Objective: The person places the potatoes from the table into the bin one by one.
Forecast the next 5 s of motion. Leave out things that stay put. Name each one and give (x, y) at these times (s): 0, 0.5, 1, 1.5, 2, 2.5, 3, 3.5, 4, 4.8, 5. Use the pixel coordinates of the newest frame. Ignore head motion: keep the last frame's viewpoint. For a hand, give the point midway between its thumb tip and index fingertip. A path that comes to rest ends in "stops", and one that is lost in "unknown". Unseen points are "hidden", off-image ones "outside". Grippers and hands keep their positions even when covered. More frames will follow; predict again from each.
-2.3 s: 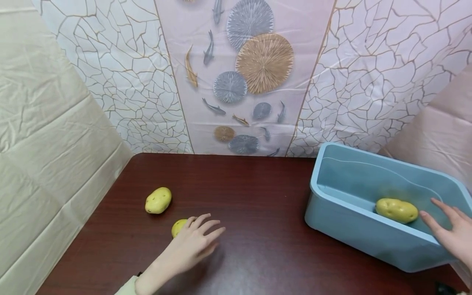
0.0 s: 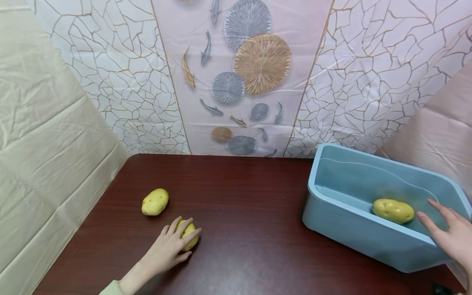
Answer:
yellow potato: (187, 234) (186, 231) (186, 230) (187, 232) (188, 231) (189, 231) (193, 231) (200, 230) (208, 229) (218, 225) (222, 223)
left hand: (201, 239) (201, 235) (202, 234) (200, 235) (200, 235) (201, 235) (205, 235) (212, 233) (220, 232) (231, 231) (234, 229)

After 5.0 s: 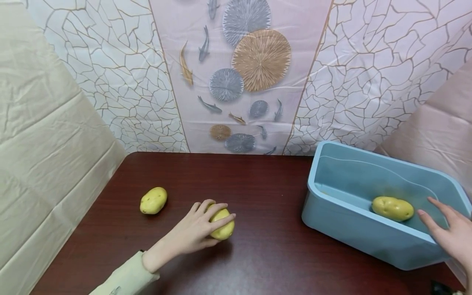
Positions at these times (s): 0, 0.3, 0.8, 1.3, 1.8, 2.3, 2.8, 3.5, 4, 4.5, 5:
yellow potato: (221, 223) (228, 222) (244, 219) (260, 213) (275, 214) (293, 216) (311, 214) (326, 207) (338, 195) (350, 187) (350, 180)
left hand: (233, 228) (239, 228) (255, 226) (270, 221) (285, 222) (303, 224) (321, 225) (335, 215) (348, 204) (359, 196) (359, 189)

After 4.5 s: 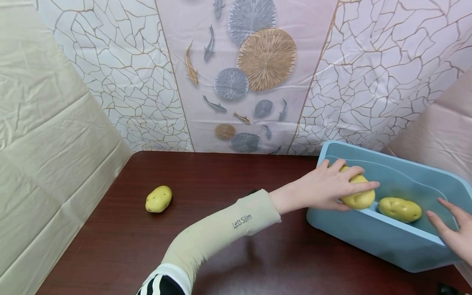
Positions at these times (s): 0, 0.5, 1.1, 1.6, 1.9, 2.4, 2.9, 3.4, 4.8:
yellow potato: (356, 188) (356, 180) (362, 177) (360, 176) (361, 177) (343, 194) stops
left hand: (366, 197) (366, 189) (371, 185) (370, 184) (372, 185) (370, 184) (368, 187) (353, 188) (314, 203)

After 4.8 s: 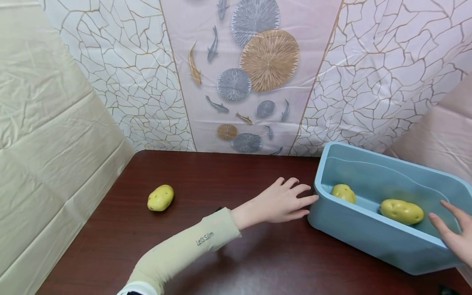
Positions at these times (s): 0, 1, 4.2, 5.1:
left hand: (316, 203) (296, 217) (187, 202) (188, 201)

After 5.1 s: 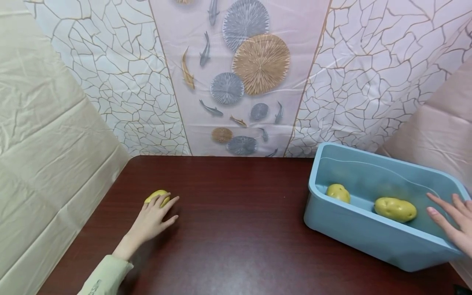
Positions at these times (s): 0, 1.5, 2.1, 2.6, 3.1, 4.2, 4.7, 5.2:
yellow potato: (157, 202) (160, 201) (161, 200) (162, 200) (166, 200) (183, 198) (188, 199) (196, 199)
left hand: (184, 205) (173, 202) (175, 201) (175, 201) (179, 201) (195, 201) (200, 202) (207, 203)

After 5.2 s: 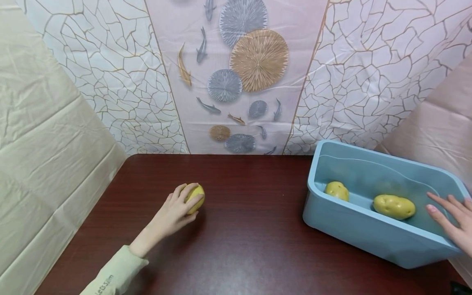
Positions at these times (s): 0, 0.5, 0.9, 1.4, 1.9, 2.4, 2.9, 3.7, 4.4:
yellow potato: (193, 198) (200, 199) (208, 199) (216, 198) (229, 198) (251, 197) (268, 197) (291, 190) (314, 182)
left hand: (205, 203) (212, 205) (219, 205) (227, 206) (241, 206) (262, 207) (278, 209) unknown

